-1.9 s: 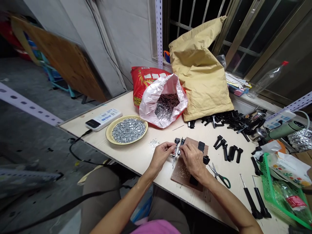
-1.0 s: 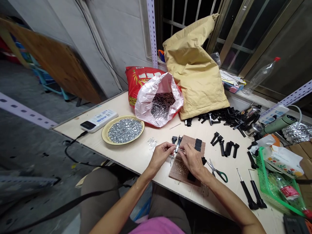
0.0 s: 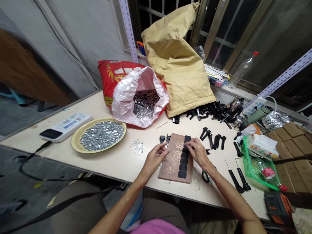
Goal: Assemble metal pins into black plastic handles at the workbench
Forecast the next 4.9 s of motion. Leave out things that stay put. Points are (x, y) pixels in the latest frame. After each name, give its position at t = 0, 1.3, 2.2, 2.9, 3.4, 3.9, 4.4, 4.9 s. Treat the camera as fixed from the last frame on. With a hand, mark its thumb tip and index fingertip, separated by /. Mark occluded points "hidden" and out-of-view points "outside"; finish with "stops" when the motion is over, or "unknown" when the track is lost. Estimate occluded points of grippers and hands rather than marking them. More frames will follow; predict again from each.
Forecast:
black plastic handle with metal pin: (207, 152) (205, 158) outside hidden hidden hidden hidden hidden
black plastic handle with metal pin: (162, 140) (162, 140) (162, 140) (161, 136) (155, 132) (160, 144) (161, 146) (161, 147)
left hand: (169, 150)/(169, 144) (172, 157)/(178, 152) (173, 157)/(178, 154) (138, 149)/(142, 147) (142, 146)/(145, 148) (149, 144)/(148, 145) (150, 145)/(149, 146) (154, 145)/(154, 145)
right hand: (186, 145)/(183, 146) (185, 162)/(183, 163) (245, 208)/(249, 215) (156, 149)/(157, 151) (155, 132)/(150, 133) (161, 145)/(157, 146) (162, 146)/(159, 147) (163, 148)/(160, 148)

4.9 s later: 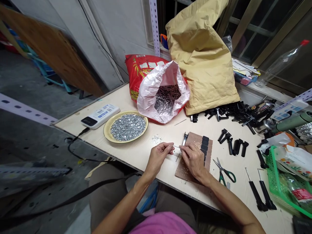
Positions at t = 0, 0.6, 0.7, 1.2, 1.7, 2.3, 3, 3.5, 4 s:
black plastic handle with metal pin: (181, 149) (181, 150) (181, 150) (181, 151) (186, 152) (224, 165) (224, 163) hidden hidden
left hand: (174, 145)/(174, 145) (177, 148)/(175, 147) (177, 148)/(176, 147) (179, 149)/(177, 148) (183, 152)/(183, 150) (190, 161)/(193, 155) (189, 161)/(192, 154) (189, 161)/(192, 155) (168, 151)/(171, 148)
right hand: (182, 149)/(179, 148) (181, 151)/(180, 152) (181, 151)/(180, 152) (181, 153)/(178, 150) (190, 153)/(187, 153) (205, 160)/(204, 162) (206, 156)/(205, 159) (243, 218)/(249, 227) (196, 161)/(194, 163)

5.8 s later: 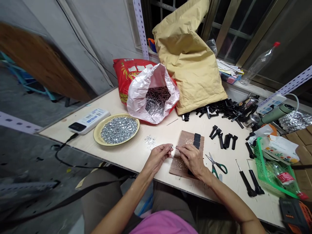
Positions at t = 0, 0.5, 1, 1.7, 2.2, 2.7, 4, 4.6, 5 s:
black plastic handle with metal pin: (178, 150) (204, 157) (206, 158) (205, 157) (204, 158) (204, 159) (202, 163) (192, 156) (212, 166)
left hand: (172, 146)/(172, 147) (174, 149)/(174, 149) (176, 149)/(176, 152) (176, 150)/(173, 157) (177, 146)/(175, 153) (176, 149)/(174, 155) (175, 149)/(173, 156) (183, 152)/(180, 158) (184, 152)/(180, 159)
right hand: (180, 151)/(175, 148) (180, 150)/(180, 152) (181, 151)/(182, 154) (181, 152)/(182, 155) (181, 151)/(180, 152) (180, 152)/(180, 153) (180, 152)/(178, 155) (187, 154)/(189, 161) (188, 156)/(187, 158)

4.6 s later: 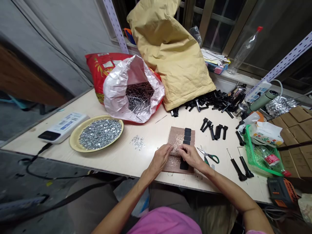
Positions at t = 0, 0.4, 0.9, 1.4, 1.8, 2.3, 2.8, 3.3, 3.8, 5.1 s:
black plastic handle with metal pin: (181, 150) (202, 157) (211, 151) (209, 152) (207, 144) (204, 150) (205, 148) (210, 149) (209, 143) hidden
left hand: (172, 148)/(170, 154) (174, 147)/(170, 155) (172, 148)/(176, 144) (174, 153)/(177, 142) (174, 153)/(177, 142) (173, 153)/(177, 142) (173, 152)/(177, 142) (173, 152)/(177, 142) (173, 153)/(177, 142) (172, 155)/(176, 146)
right hand: (176, 149)/(179, 155) (178, 151)/(178, 153) (189, 141)/(188, 143) (189, 148)/(189, 153) (187, 146)/(186, 150) (186, 152)/(185, 156) (185, 152)/(185, 155) (188, 150)/(190, 152) (189, 145)/(189, 150) (265, 208)/(259, 204)

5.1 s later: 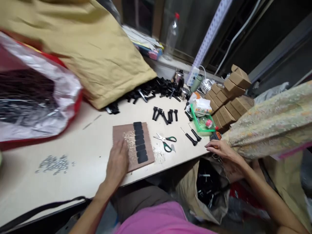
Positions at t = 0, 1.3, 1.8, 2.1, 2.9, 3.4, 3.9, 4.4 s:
bunch of black plastic handles: (159, 114) (137, 127) (129, 133) (131, 132) (134, 139) (126, 133) (106, 136) (79, 145)
black plastic handle: (170, 116) (170, 116) (170, 116) (170, 116) (170, 116) (169, 110) (120, 132) hidden
left hand: (123, 151)/(126, 140) (137, 128)/(141, 124) (134, 127)/(136, 123) (141, 128)/(141, 126) (140, 135)/(139, 130) (135, 132)/(136, 129) (106, 131)/(108, 129) (78, 138)/(77, 138)
right hand: (205, 148)/(202, 149) (139, 130)/(142, 111) (144, 133)/(138, 121) (143, 130)/(139, 119) (164, 120)/(163, 119) (168, 114)/(168, 114) (117, 137)/(109, 133) (95, 110)/(92, 113)

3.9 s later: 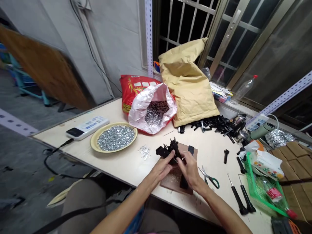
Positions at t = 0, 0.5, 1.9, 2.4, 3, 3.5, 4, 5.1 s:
bunch of black plastic handles: (168, 151) (149, 146) hidden hidden (155, 150) (148, 146) (146, 145) (159, 151)
handful of metal pins: hidden hidden hidden hidden hidden (162, 117) (162, 140) (154, 139)
left hand: (177, 152)/(176, 149) (161, 148)/(159, 146) unknown
right hand: (179, 158)/(175, 153) (173, 131)/(170, 132) (158, 109)/(158, 105) unknown

